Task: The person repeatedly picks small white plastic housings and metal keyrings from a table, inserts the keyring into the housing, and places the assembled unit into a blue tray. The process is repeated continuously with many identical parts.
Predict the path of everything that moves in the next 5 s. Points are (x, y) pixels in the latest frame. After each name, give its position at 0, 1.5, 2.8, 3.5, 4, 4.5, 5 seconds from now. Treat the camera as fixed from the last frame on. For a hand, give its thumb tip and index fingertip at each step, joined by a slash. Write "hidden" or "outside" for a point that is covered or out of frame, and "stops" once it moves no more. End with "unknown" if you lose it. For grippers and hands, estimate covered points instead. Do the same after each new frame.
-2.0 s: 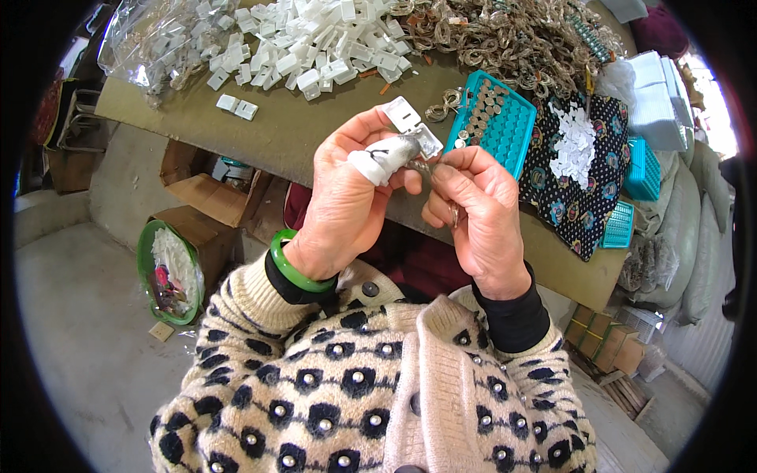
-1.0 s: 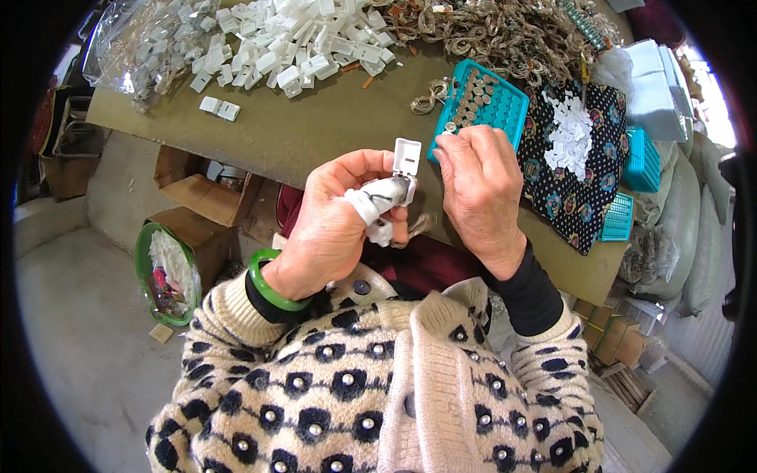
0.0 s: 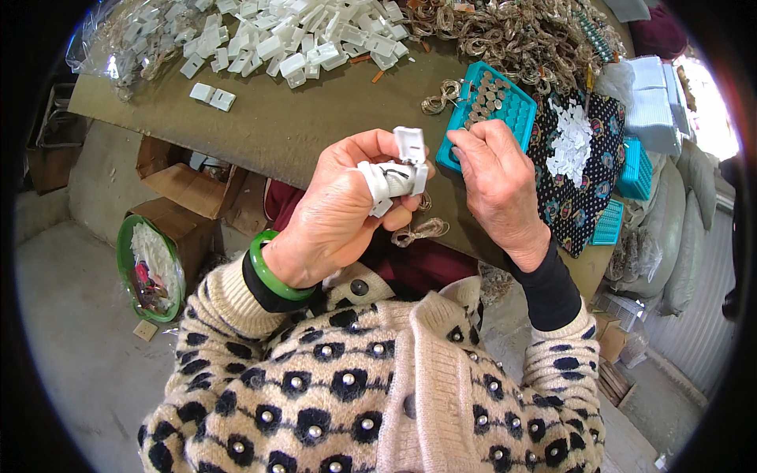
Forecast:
white hinged plastic housing: (413, 157) (443, 161) (452, 147) (469, 164) (466, 165) (447, 176) (457, 180)
coiled wire with metal contact: (421, 231) (430, 235) (419, 229) (438, 245) (437, 232) (428, 239) (423, 240)
left hand: (408, 167)/(419, 152) (433, 167)/(435, 155) (425, 162)/(438, 142) (444, 176)/(453, 161) (438, 173)/(447, 154) (425, 159)/(428, 157) (436, 156)/(429, 171)
right hand: (466, 151)/(459, 135) (484, 155)/(483, 138) (455, 165)/(464, 160) (477, 160)/(474, 125) (482, 155)/(485, 141) (429, 180)/(442, 145) (441, 188)/(449, 154)

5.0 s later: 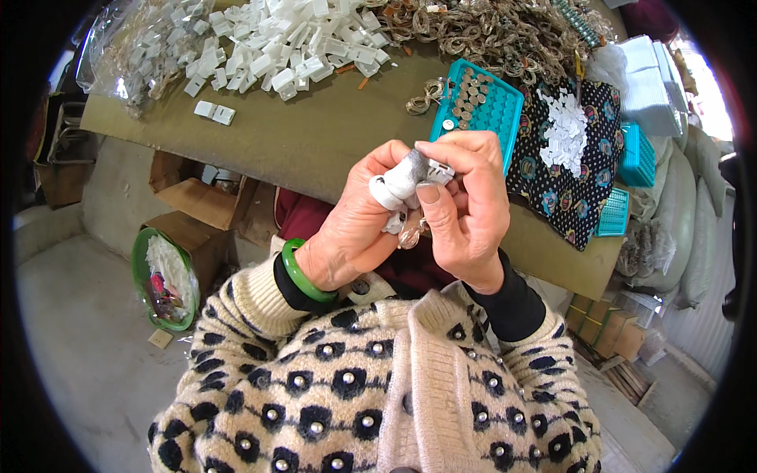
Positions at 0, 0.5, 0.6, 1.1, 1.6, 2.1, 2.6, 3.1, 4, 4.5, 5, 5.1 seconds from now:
white hinged plastic housing: (439, 173) (450, 177) (448, 174) (445, 180) (439, 189) (448, 189) (420, 169) (437, 176) (433, 180) (436, 186) stops
coiled wire with metal contact: (412, 234) (441, 233) (440, 233) (441, 238) (428, 242) (422, 249) (431, 202) (434, 203) (436, 198) (430, 208) (424, 216) (422, 218)
small white plastic tab: hidden hidden hidden hidden hidden hidden hidden hidden (524, 149) (466, 183) (452, 183) (453, 185)
left hand: (417, 152)/(413, 167) (420, 166)/(416, 171) (419, 163)/(413, 169) (419, 179)/(409, 172) (415, 184)/(405, 175) (431, 179)/(432, 187) (400, 172)/(404, 145) (411, 173)/(431, 150) (403, 173)/(428, 150) (407, 172)/(433, 157) (413, 172)/(440, 160) (416, 171)/(443, 162)
right hand: (422, 181)/(428, 148) (459, 186)/(426, 159) (454, 185)/(424, 157) (457, 184)/(423, 163) (450, 198)/(422, 171) (429, 191)/(439, 166) (547, 165)/(550, 146) (552, 164)/(552, 154) (525, 153)/(527, 146) (471, 186)/(476, 179) (453, 185)/(459, 181) (457, 188)/(462, 183)

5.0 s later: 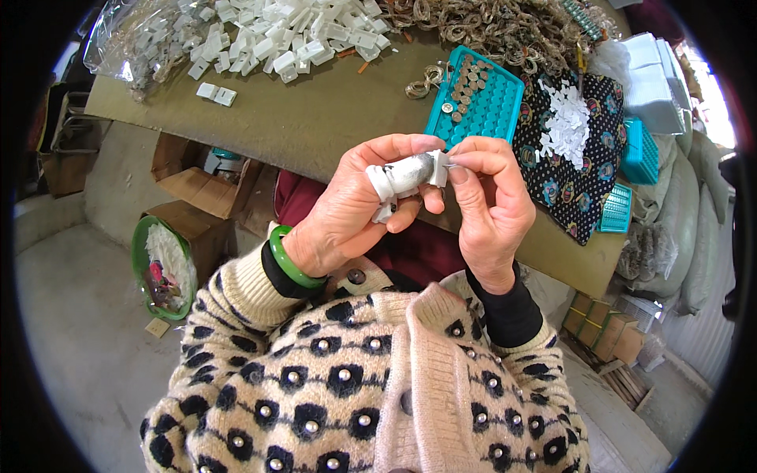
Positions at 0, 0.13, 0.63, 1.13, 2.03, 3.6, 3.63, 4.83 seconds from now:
white hinged plastic housing: (438, 168) (439, 168) (444, 175) outside hidden hidden hidden hidden
coiled wire with metal contact: (423, 83) (423, 83) (423, 83) (423, 83) (426, 86) (467, 169) (467, 170) (425, 173)
left hand: (410, 150)/(438, 141) (413, 150)/(441, 143) (430, 165)/(444, 157) outside (380, 94)/(383, 81) (391, 134)/(403, 129) (389, 134)/(402, 131) (335, 135)/(348, 136)
right hand: (451, 167)/(457, 162) (455, 170)/(460, 164) (464, 175)/(467, 170) (463, 189)/(469, 184) (451, 72)/(455, 61) (432, 159)/(440, 152) (432, 158)/(439, 153) (403, 171)/(399, 159)

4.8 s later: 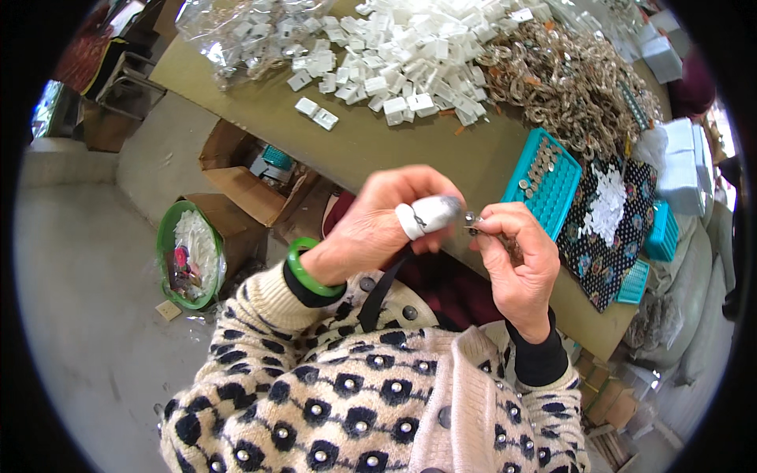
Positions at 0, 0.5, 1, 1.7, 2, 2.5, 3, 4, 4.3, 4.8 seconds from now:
white hinged plastic housing: (316, 114) (331, 109) (504, 185) (511, 191) (504, 190) (499, 188) (490, 185) (499, 224) (486, 209) (496, 186)
coiled wire with metal contact: (502, 240) (516, 236) (553, 246) (551, 240) (536, 247) (517, 248) (522, 229) (474, 252) (459, 258) hidden
left hand: (440, 193)/(448, 196) (306, 127)/(332, 103) (479, 191)/(496, 173) (496, 218)/(501, 190) (493, 216)/(494, 190) (492, 207)/(486, 185) (482, 194)/(488, 181) (489, 244)/(496, 221) (481, 222)/(486, 207) (497, 194)/(497, 183)
right hand: (484, 234)/(486, 225) (497, 220)/(497, 213) (531, 226)/(535, 222) (527, 218)/(526, 212) (513, 221)/(513, 217) (509, 219)/(512, 216) (507, 217)/(512, 211) (521, 233)/(522, 217) (566, 148)/(568, 146) (564, 169)/(566, 161)

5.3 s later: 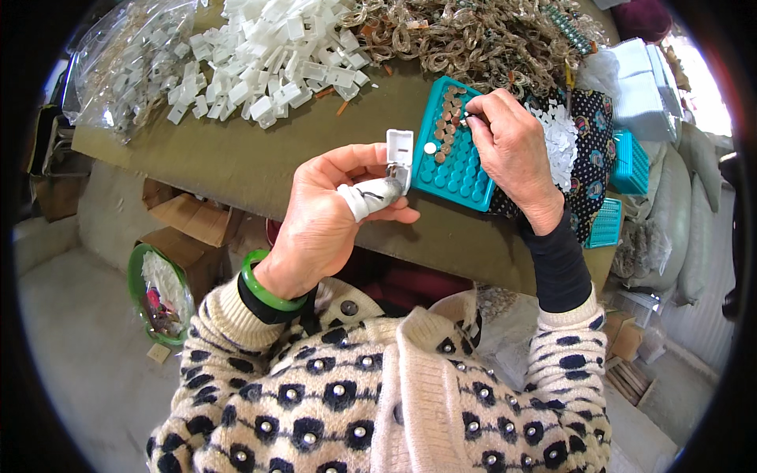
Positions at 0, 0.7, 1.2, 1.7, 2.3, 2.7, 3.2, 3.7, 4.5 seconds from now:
white hinged plastic housing: (400, 160) (414, 165) (406, 169) (400, 180) (417, 166) (415, 154) (406, 166) (414, 188) (444, 207)
silver button battery: (465, 121) (415, 179) (408, 186) hidden hidden hidden hidden hidden hidden
silver button battery: hidden hidden hidden hidden hidden (441, 165) (405, 185) hidden hidden
left hand: (389, 180)/(399, 151) (411, 198)/(411, 162) (402, 203)/(403, 167) (397, 202)/(397, 178) (396, 180)/(415, 155) (392, 176)/(408, 152) (377, 190)/(391, 167) (394, 211)/(401, 191) (418, 216)/(426, 198)
right hand: (475, 119)/(475, 111) (432, 187)/(430, 177) (424, 190)/(424, 182) (442, 180)/(440, 172) (460, 145)/(467, 137) (449, 169)/(454, 160) (419, 181)/(419, 176) (417, 201)/(417, 142) (456, 189)/(461, 184)

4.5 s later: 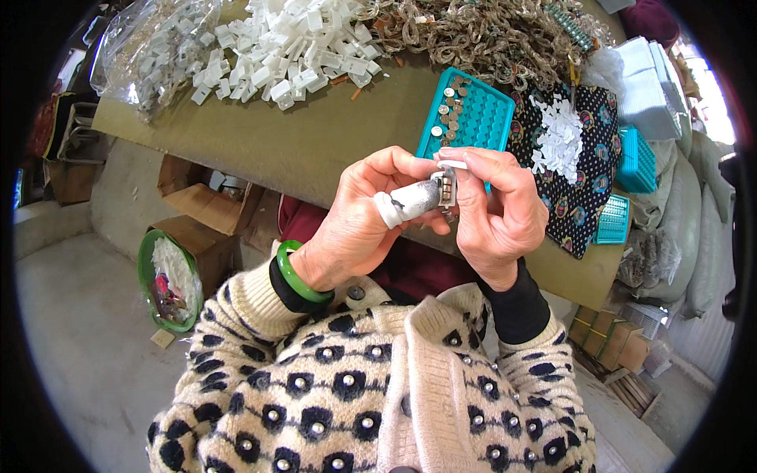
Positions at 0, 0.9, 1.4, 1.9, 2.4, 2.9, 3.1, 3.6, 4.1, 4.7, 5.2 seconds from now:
white hinged plastic housing: (448, 180) (414, 185) (415, 177) (441, 197) (443, 196) (431, 193) (412, 178) (405, 172) (399, 174) hidden hidden
coiled wire with metal contact: (447, 216) (435, 212) (428, 210) hidden hidden hidden hidden (395, 221) (394, 225) hidden hidden
coiled wire with metal contact: hidden hidden hidden hidden hidden hidden hidden hidden (473, 5) (445, 110) (417, 136)
left hand: (423, 187)/(431, 171) (396, 166)/(405, 163) (391, 177)/(410, 153) (416, 184)/(433, 167) (421, 185)/(432, 170) (417, 185)/(421, 173) (400, 171)/(410, 156) (400, 167)/(412, 153) (396, 162)/(409, 152) (378, 106)/(397, 102) (396, 143)/(397, 127)
right hand: (459, 165)/(464, 157) (421, 195)/(426, 157) (530, 175)/(531, 167) (472, 190)/(476, 185) (455, 194)/(459, 191) (445, 191)/(444, 189) (433, 167)/(434, 158) (381, 24)/(375, 8) outside (476, 106)/(474, 92) (410, 144)/(431, 125)

